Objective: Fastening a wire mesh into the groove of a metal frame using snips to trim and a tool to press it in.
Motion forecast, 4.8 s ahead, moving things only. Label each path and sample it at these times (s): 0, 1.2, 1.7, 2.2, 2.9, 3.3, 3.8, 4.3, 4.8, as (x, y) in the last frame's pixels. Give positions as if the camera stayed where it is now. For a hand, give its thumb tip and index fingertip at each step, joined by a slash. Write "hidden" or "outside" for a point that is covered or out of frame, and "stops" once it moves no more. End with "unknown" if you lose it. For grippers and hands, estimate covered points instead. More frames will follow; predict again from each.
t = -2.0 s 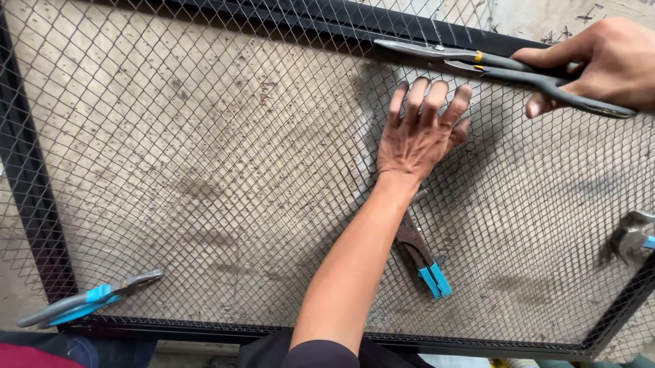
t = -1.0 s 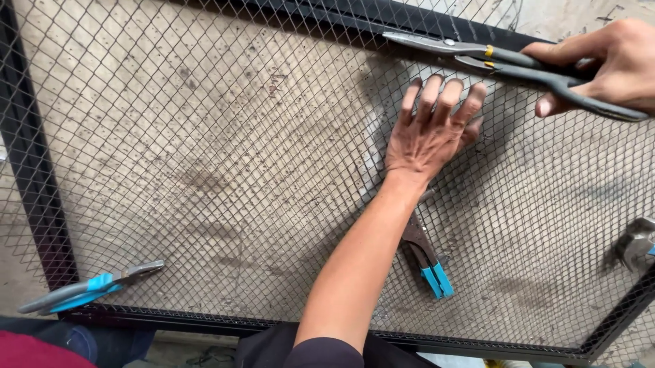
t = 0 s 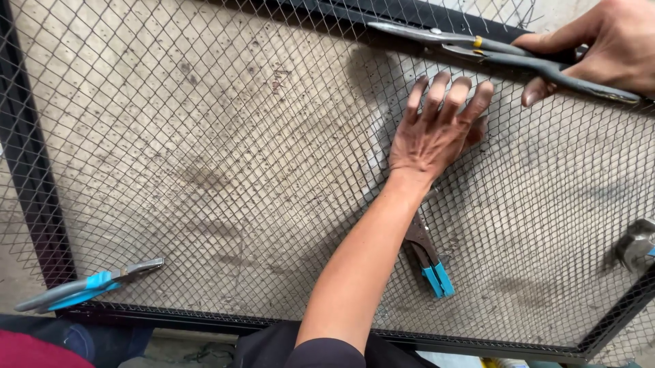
grey-handled tin snips: (491, 53) (519, 75) (519, 53) (506, 45) (485, 37) (476, 34) (469, 41) outside (483, 243)
left hand: (480, 118)/(486, 80) (384, 99)/(372, 49) (384, 83)/(359, 51) (384, 81)/(360, 46) (386, 80)/(363, 45) (385, 81)/(365, 46) (381, 76)/(365, 45) (375, 79)/(388, 32) (402, 87)/(450, 51)
right hand: (524, 99)/(519, 52) (548, 129)/(547, 62) (557, 102)/(547, 45) (550, 91)/(530, 40) (515, 88)/(514, 44) (513, 79)/(498, 36) (497, 94)/(496, 54) (641, 129)/(651, 88) (458, 274)/(487, 255)

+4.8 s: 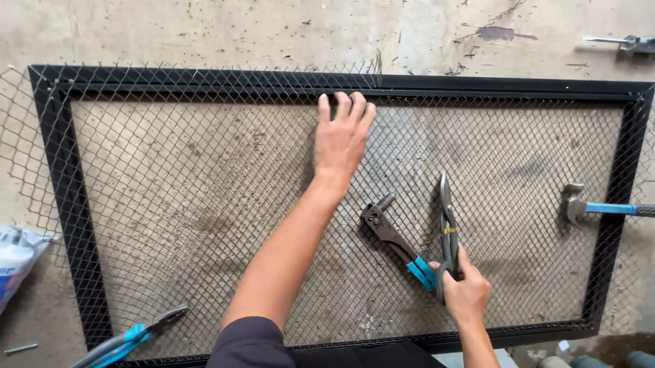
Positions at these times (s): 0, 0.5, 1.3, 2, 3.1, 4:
grey-handled tin snips: (448, 235) (445, 230) (465, 227) (374, 83) (368, 83) (368, 87)
left hand: (345, 131)/(370, 102) (402, 145)/(411, 115) (315, 131)/(304, 116) (324, 134)/(307, 115) (320, 136)/(309, 119) (322, 137)/(311, 119)
right hand: (435, 265)/(456, 245) (439, 258)/(462, 227) (460, 253)/(479, 233) (395, 116)/(397, 90) (394, 100)/(398, 84) (397, 111)/(402, 90)

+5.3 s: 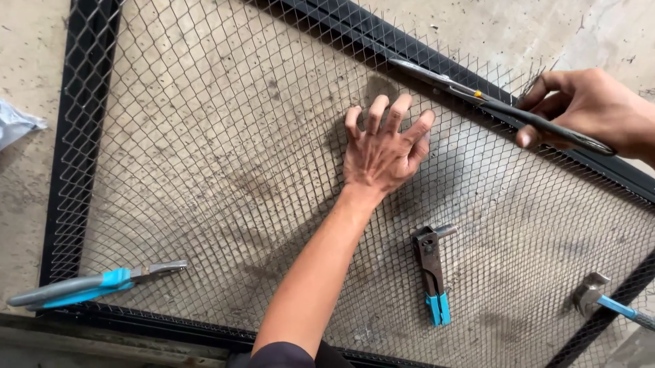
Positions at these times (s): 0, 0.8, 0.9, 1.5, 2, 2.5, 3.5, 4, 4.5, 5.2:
grey-handled tin snips: (491, 101) (475, 96) (473, 98) (470, 95) (471, 94) (482, 98) (467, 89) (462, 83) (459, 75) (451, 72)
left hand: (426, 140)/(423, 116) (425, 139)/(424, 116) (424, 138)/(424, 116) (411, 140)/(416, 116) (350, 92)/(330, 75) (350, 94)/(333, 73) (350, 95)/(336, 72) (348, 96)/(335, 73) stops
right hand: (515, 146)/(523, 122) (498, 139)/(509, 118) (497, 141)/(510, 119) (495, 130)/(502, 112) (501, 130)/(506, 115) (516, 128)/(508, 113) (505, 119)/(504, 103) (489, 122)/(505, 88) (488, 111)/(508, 86) (478, 107)/(491, 81)

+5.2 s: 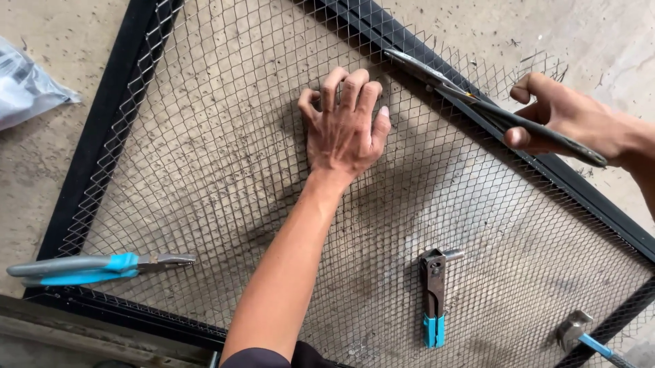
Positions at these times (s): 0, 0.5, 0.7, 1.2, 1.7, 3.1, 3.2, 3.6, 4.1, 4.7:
grey-handled tin snips: (482, 104) (472, 96) (472, 91) (476, 90) (477, 95) (454, 80) (458, 76) (458, 78) (438, 68) (433, 74)
left hand: (381, 111)/(374, 88) (379, 112)/(374, 88) (378, 112)/(373, 87) (378, 114)/(374, 91) (377, 114)/(375, 91) (376, 114)/(374, 93) (375, 115)/(375, 94) (375, 114)/(374, 93) (372, 115)/(375, 91) (329, 89)/(321, 55)
right hand: (505, 141)/(517, 118) (492, 136)/(506, 105) (493, 136)/(507, 91) (499, 127)/(502, 89) (501, 130)/(510, 98) (480, 109)/(477, 81) (478, 113)/(479, 76) (480, 105)/(478, 76) (458, 97)/(462, 69) (450, 109)/(464, 78)

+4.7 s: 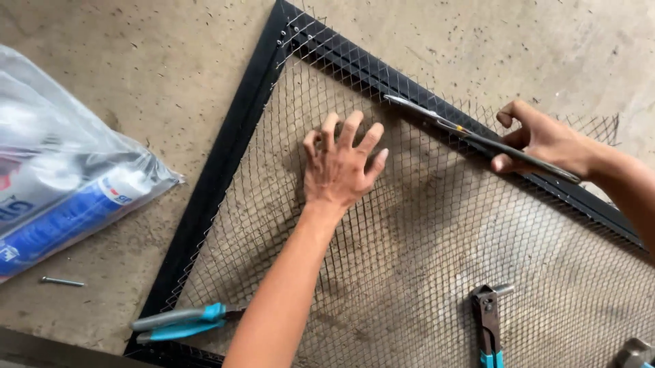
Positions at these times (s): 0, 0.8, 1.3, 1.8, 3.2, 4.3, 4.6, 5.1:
grey-handled tin snips: (472, 135) (469, 131) (454, 128) (440, 117) (435, 100) (421, 98) (435, 98) (413, 90)
right hand: (494, 165)/(497, 134) (496, 160)/(503, 124) (474, 162)/(487, 124) (464, 144)/(473, 114) (461, 123)/(458, 98) (440, 134)/(448, 91) (466, 119)/(470, 92) (434, 124)/(437, 87)

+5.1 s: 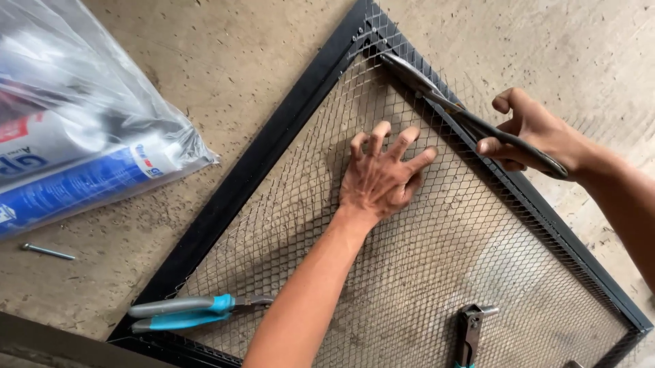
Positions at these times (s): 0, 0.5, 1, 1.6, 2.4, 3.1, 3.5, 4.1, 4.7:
grey-handled tin snips: (468, 114) (462, 119) (469, 117) (452, 104) (446, 84) (469, 79) (467, 69) (449, 73) (438, 76)
left hand: (424, 171)/(429, 151) (382, 122)/(389, 97) (391, 108)/(383, 89) (393, 104)/(384, 89) (397, 104)/(387, 88) (393, 107)/(386, 91) stops
right hand: (486, 152)/(488, 116) (474, 160)/(488, 123) (489, 151)/(491, 119) (473, 142)/(473, 106) (465, 120)/(472, 90) (501, 110)/(512, 73) (501, 104)/(512, 60) (478, 108)/(495, 64) (463, 112)/(474, 76)

